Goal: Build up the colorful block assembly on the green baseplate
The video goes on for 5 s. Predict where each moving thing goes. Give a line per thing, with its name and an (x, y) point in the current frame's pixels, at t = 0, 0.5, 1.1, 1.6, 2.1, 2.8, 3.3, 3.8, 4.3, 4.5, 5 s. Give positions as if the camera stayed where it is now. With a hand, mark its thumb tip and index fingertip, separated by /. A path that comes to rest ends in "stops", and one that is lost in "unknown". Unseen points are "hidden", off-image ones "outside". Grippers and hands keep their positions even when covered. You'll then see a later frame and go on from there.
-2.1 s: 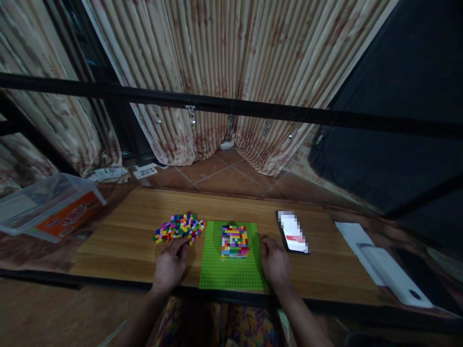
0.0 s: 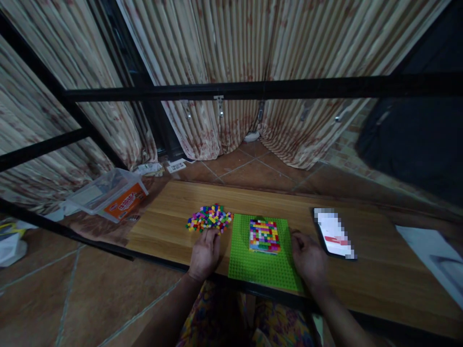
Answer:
small yellow brick: hidden (236, 245) (259, 243) (254, 243) hidden hidden hidden hidden hidden hidden hidden
left hand: (217, 238)/(220, 234) (235, 248)/(239, 243) (255, 247)/(261, 245) (253, 246)/(254, 236) (252, 241)/(250, 229) (253, 240)/(252, 229) (258, 238)/(254, 225) (258, 239)/(254, 229) (217, 235)/(215, 231) (220, 234)/(220, 234) (237, 246)/(241, 244)

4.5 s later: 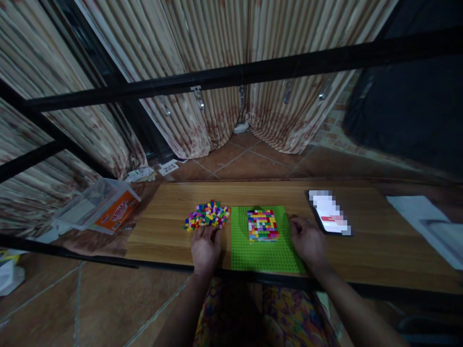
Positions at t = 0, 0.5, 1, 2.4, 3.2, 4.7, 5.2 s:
small toy brick: hidden (238, 240) (252, 235) hidden hidden hidden hidden
left hand: (218, 231)/(218, 231) (237, 240)/(240, 238) (251, 237)/(255, 236) (248, 240)/(244, 224) (221, 229)/(221, 229) (250, 238)/(249, 234) (250, 231)/(250, 231)

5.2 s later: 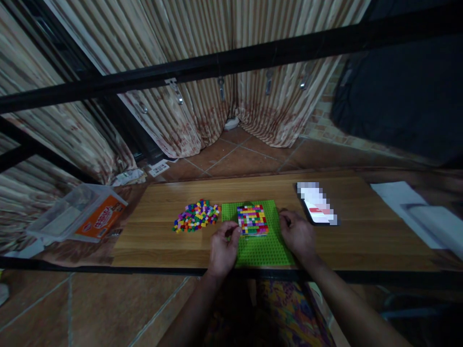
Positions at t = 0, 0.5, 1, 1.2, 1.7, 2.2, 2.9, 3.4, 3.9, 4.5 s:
green baseplate with colorful block assembly: (253, 231) (253, 231) (253, 231) (254, 231) (254, 231) (251, 235) (254, 238) (262, 240) (252, 230) (245, 231)
left hand: (240, 229)/(240, 228) (242, 229)/(241, 229) (254, 204)/(251, 198) (270, 203)/(260, 204) (270, 205)/(262, 209) (277, 225)/(274, 231) (278, 238)/(270, 213) (278, 252)/(284, 230) (266, 243)/(271, 220) (267, 210)/(262, 196)

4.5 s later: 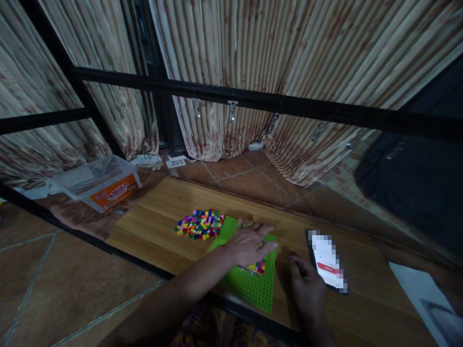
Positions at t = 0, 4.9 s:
left hand: (278, 247)/(274, 230) (184, 220)/(186, 219)

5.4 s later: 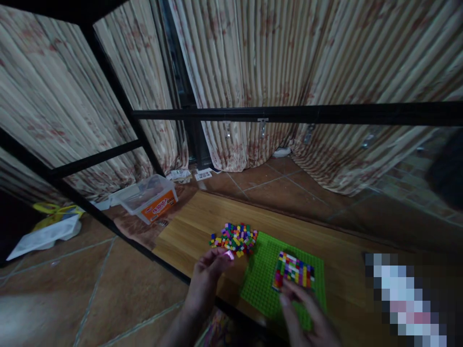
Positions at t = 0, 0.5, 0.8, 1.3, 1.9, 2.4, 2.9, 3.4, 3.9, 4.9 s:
pile of loose colorful bricks: (235, 239) (235, 239) (235, 239) (233, 240) (231, 233) (228, 243) stops
small light pink brick: (230, 254) (227, 277) (243, 249) hidden hidden hidden hidden hidden hidden hidden
small magenta brick: (227, 253) (225, 273) (209, 248) hidden hidden hidden hidden hidden hidden hidden
left hand: (229, 255)/(229, 254) (223, 276)/(224, 275) (210, 250)/(210, 250) (211, 243)/(217, 237) (224, 243)/(229, 225) (217, 232)/(223, 218) (221, 230)/(230, 218) (221, 228)/(230, 222) (220, 228)/(230, 223) (226, 238)/(228, 238)
right hand: (269, 294)/(271, 279) (229, 279)/(224, 277) (242, 250)/(241, 250) (246, 234)/(251, 226) (232, 235)/(234, 226) (243, 227)/(239, 219) (244, 235)/(236, 229) (239, 234)/(237, 231) (237, 236)/(236, 232) (229, 241)/(230, 234)

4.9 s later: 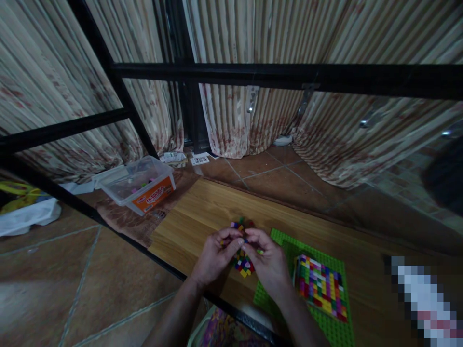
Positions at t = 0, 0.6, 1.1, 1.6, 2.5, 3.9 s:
small blue brick: hidden hidden hidden (234, 224) (248, 238) hidden
left hand: (242, 241)/(242, 239) (241, 243)/(243, 244) (231, 226)/(235, 222) (231, 225)/(234, 226) (248, 239)/(247, 239) (227, 222)/(233, 215)
right hand: (244, 243)/(244, 234) (258, 248)/(254, 240) (258, 242)/(253, 236) (258, 239)/(253, 236) (252, 237)/(246, 238) (260, 224)/(254, 216)

